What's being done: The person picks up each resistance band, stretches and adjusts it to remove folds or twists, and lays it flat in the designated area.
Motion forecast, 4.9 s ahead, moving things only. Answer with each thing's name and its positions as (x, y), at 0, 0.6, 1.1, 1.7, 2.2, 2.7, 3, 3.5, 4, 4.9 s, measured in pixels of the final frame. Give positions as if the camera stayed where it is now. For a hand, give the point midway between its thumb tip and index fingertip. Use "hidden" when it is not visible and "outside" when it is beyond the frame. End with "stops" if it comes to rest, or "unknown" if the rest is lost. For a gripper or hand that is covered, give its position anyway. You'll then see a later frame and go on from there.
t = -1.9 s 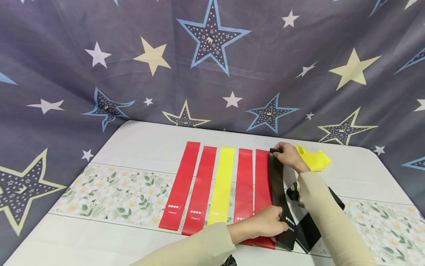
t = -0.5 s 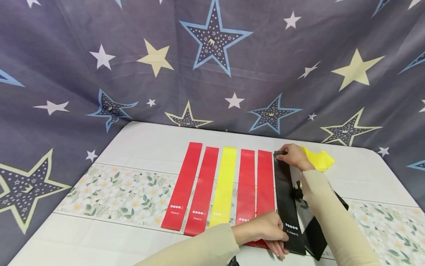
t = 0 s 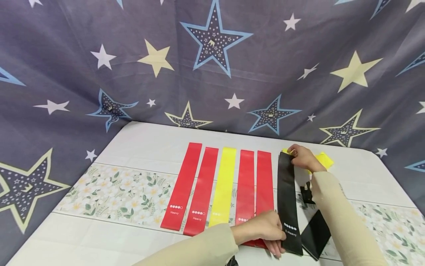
yellow resistance band: (323, 160) (323, 160) (323, 160) (305, 158) (323, 158) (323, 158) (323, 158) (306, 156) (314, 154) (311, 154)
left hand: (276, 239) (280, 243) (280, 242) (280, 247) (280, 247) (278, 247) (277, 248) (277, 247) (276, 236) (277, 203)
right hand: (285, 156) (282, 153) (286, 151) (300, 147) (286, 157) (284, 155) (282, 155) (296, 143) (309, 133) (310, 128)

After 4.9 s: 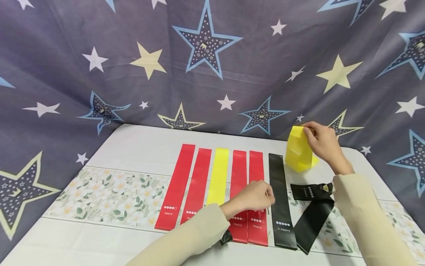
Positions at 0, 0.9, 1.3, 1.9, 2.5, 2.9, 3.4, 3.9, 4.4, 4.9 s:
yellow resistance band: (299, 153) (291, 160) (289, 162) (282, 163) (281, 159) (277, 152) (279, 143) (279, 145) (281, 145) (282, 148)
left hand: (268, 200) (276, 147) (276, 149) (275, 142) (275, 134) (278, 138) (276, 151) (277, 158) (268, 169) (253, 177)
right hand: (298, 128) (286, 135) (286, 137) (281, 140) (281, 131) (282, 112) (284, 97) (285, 95) (296, 94) (310, 102)

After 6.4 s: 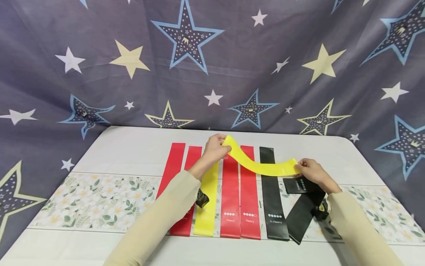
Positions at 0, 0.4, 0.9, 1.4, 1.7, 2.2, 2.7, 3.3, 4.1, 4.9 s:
yellow resistance band: (258, 168) (268, 170) (286, 176) (295, 176) (297, 173) (301, 175) (297, 184) (297, 182) (302, 188) (304, 195)
black resistance band: (311, 199) (311, 199) (311, 199) (311, 199) (311, 199) (311, 199) (311, 199) (311, 199) (311, 199) (338, 223)
left hand: (226, 143) (239, 136) (260, 131) (268, 134) (275, 135) (285, 132) (282, 147) (282, 146) (279, 153) (308, 187)
right hand: (291, 168) (300, 178) (314, 199) (318, 208) (313, 199) (304, 222) (298, 236) (300, 234) (319, 230) (339, 214)

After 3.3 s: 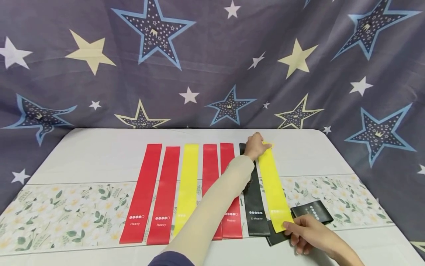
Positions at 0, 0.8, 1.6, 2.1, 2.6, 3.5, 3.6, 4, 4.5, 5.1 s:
yellow resistance band: (273, 187) (278, 193) (278, 201) stops
black resistance band: (311, 213) (311, 213) (311, 216) (321, 212) (319, 196) (315, 168) (314, 166) (306, 169) (303, 175) (292, 177)
left hand: (261, 142) (258, 149) (286, 183) (287, 207) (287, 208) (291, 161) (293, 158) (293, 161) (293, 169) (288, 167)
right hand: (279, 230) (297, 225) (315, 206) (329, 201) unknown

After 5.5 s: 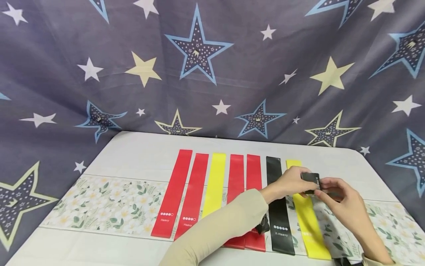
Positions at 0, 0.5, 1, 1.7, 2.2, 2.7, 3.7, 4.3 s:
black resistance band: (311, 183) (316, 190) (306, 193) (313, 182) (312, 174) (301, 185) (302, 196) (300, 194)
left hand: (312, 184) (306, 177) (309, 169) (310, 168) (303, 162) (305, 156) (300, 169) (299, 169)
right hand: (313, 185) (313, 177) (312, 174) (316, 152) (319, 139) (317, 147) (307, 169) (294, 179)

